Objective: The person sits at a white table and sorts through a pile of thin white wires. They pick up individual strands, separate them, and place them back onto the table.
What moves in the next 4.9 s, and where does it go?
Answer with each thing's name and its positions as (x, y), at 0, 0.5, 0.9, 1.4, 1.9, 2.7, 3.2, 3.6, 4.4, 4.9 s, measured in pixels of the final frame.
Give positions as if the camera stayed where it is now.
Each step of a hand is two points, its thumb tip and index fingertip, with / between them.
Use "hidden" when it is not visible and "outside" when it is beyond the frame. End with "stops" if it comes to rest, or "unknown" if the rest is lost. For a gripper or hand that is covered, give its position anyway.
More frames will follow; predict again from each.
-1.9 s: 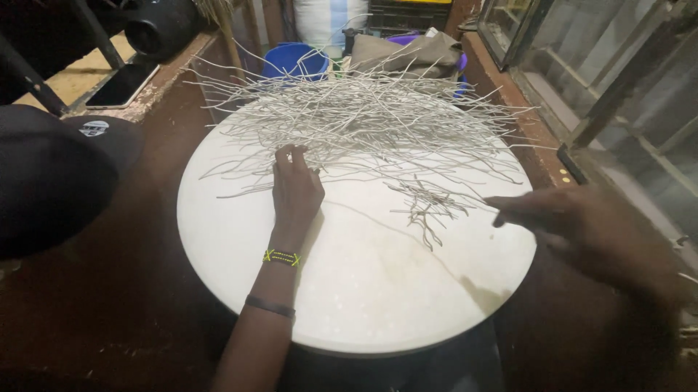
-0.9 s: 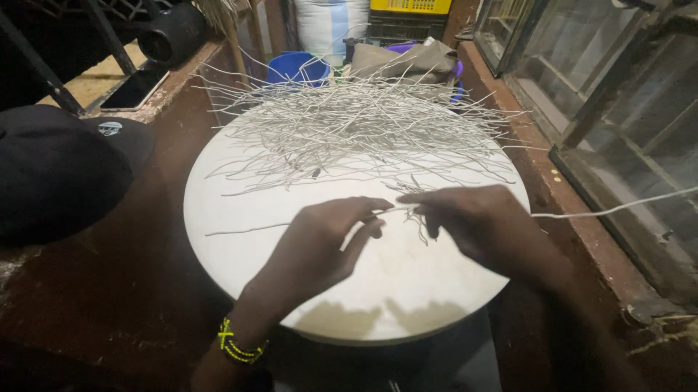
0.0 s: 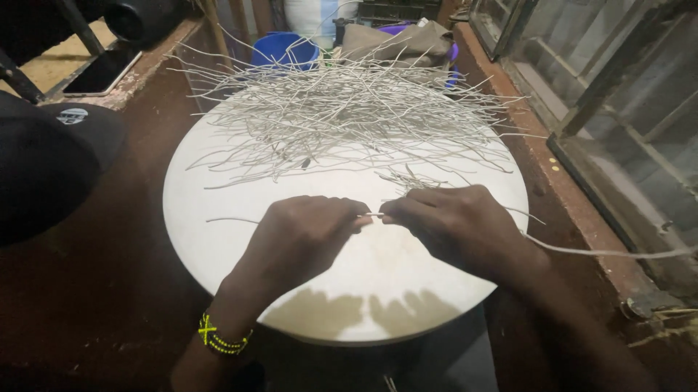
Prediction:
long thin white wire: (380, 216) (368, 207) (370, 205) (370, 176) (367, 181) (347, 208) (336, 264) (345, 256) (369, 224) (370, 181)
left hand: (364, 220)/(357, 219) (354, 208)/(351, 216) (357, 203)/(357, 215) (348, 169)/(365, 186) (352, 190)/(370, 191) (306, 223)/(333, 211) (301, 265)/(324, 264) (301, 251)/(336, 258) (325, 228)/(358, 228) (350, 196)/(372, 190)
right hand: (408, 214)/(387, 215) (393, 212)/(374, 207) (389, 214)/(374, 207) (384, 193)/(368, 177) (375, 195)/(365, 179) (374, 225)/(342, 217) (347, 260)/(337, 273) (367, 256)/(350, 261) (377, 226)/(371, 227) (373, 184)/(366, 181)

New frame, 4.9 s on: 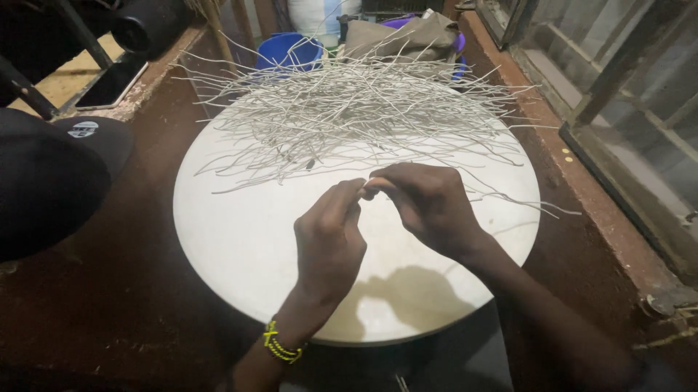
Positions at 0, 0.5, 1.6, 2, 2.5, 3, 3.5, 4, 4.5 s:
long thin white wire: (369, 182) (362, 165) (351, 222) (368, 269) (375, 276) (376, 247) (369, 208) (355, 184) (363, 178)
left hand: (349, 197)/(371, 191) (334, 176)/(355, 179) (312, 239)/(330, 236) (310, 287)/(347, 292) (351, 291)/(369, 288) (350, 254)/(366, 272) (322, 224)/(345, 235) (331, 191)/(352, 187) (321, 198)/(342, 188)
right hand: (372, 184)/(364, 182) (385, 177)/(365, 163) (385, 222)/(356, 225) (386, 258)/(365, 271) (389, 266)/(360, 271) (401, 236)/(369, 238) (414, 206)/(377, 207) (389, 206)/(356, 178) (402, 201)/(364, 174)

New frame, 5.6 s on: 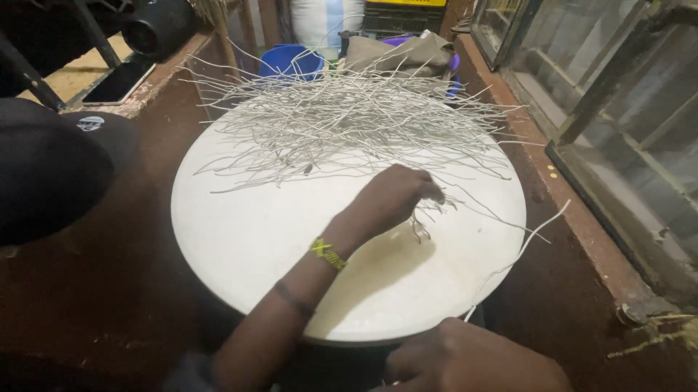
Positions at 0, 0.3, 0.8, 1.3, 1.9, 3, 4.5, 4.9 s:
long thin white wire: (504, 272) (518, 260) (474, 240) (398, 223) (398, 221) (407, 261) (368, 333) (362, 281)
left hand: (419, 190)/(441, 201) (419, 201)/(433, 180) (351, 234)/(364, 231) (308, 215)/(303, 213) (330, 211)/(330, 212) (354, 222)/(368, 201) (350, 357)/(351, 372) (345, 297)/(342, 319)
right hand: outside (412, 349)/(373, 337) (362, 246)/(351, 241) (385, 222)/(370, 220) (381, 222)/(366, 215) (370, 227)/(359, 221) (381, 341)/(361, 351) (372, 284)/(346, 296)

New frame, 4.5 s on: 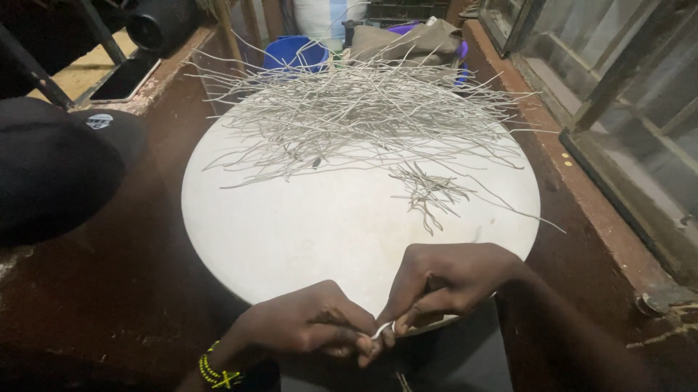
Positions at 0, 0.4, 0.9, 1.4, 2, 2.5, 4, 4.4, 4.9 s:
long thin white wire: (388, 326) (381, 273) (374, 225) (471, 205) (451, 191) (472, 191) (469, 181) (470, 181) (467, 192)
left hand: (370, 349)/(371, 364) (363, 290)/(361, 312) (357, 239)/(375, 230) (368, 224)/(383, 227) (384, 185)/(385, 203) (373, 165)/(380, 170) (373, 194)/(383, 189) (369, 187)/(368, 192) (362, 183)/(363, 192)
right hand: (402, 333)/(381, 343) (392, 276)/(365, 288) (391, 235)/(360, 234) (413, 226)/(386, 235) (402, 191)/(387, 190) (393, 171)/(388, 170) (387, 192)/(391, 193) (381, 186)/(379, 184) (382, 187)/(375, 187)

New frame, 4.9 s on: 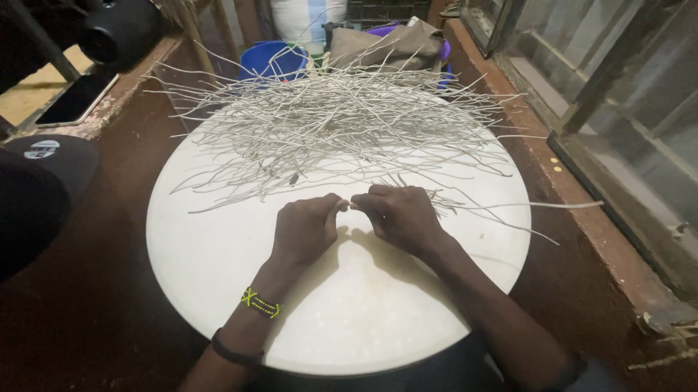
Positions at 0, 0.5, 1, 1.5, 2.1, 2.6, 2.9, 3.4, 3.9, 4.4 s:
long thin white wire: (453, 208) (435, 205) (448, 206) (413, 228) (457, 207) (430, 209) (413, 230) (440, 213) (468, 145) (440, 147)
left hand: (340, 202)/(342, 212) (349, 208)/(350, 209) (339, 195)/(337, 199) (355, 213)/(350, 209) (335, 198)/(332, 191) (341, 199)/(338, 195) (321, 184)/(336, 176) (335, 194)/(337, 177) (339, 215)/(350, 204) (334, 190)/(341, 174)
right hand: (361, 207)/(353, 207) (363, 208)/(360, 206) (361, 200)/(351, 196) (371, 223)/(364, 221) (376, 209)/(369, 202) (372, 201)/(365, 194) (349, 202)/(348, 196) (374, 202)/(349, 185) (395, 179)/(375, 188) (382, 169)/(359, 177)

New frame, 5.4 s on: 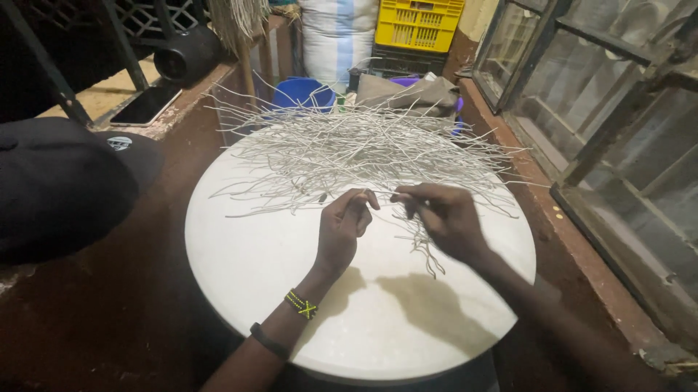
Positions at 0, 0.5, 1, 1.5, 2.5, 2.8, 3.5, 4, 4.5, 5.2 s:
long thin white wire: (393, 195) (385, 197) (514, 180) (499, 159) (361, 196) (380, 195) (489, 122) (472, 207) (473, 120) (544, 237)
left hand: (360, 191)/(378, 208) (361, 189)/(377, 201) (375, 226)/(384, 228) (374, 237)/(401, 220) (339, 190)/(361, 201) (359, 207)/(372, 202) (383, 237)/(393, 240) (346, 191)/(354, 205) (365, 224)/(377, 226) (428, 243)/(458, 249)
right hand: (402, 202)/(394, 194) (403, 206)/(385, 198) (429, 207)/(406, 217) (427, 221)/(425, 222) (372, 210)/(361, 203) (396, 225)/(394, 218) (451, 186)/(418, 183) (393, 201)/(387, 201) (411, 189)/(404, 191) (524, 240)/(511, 233)

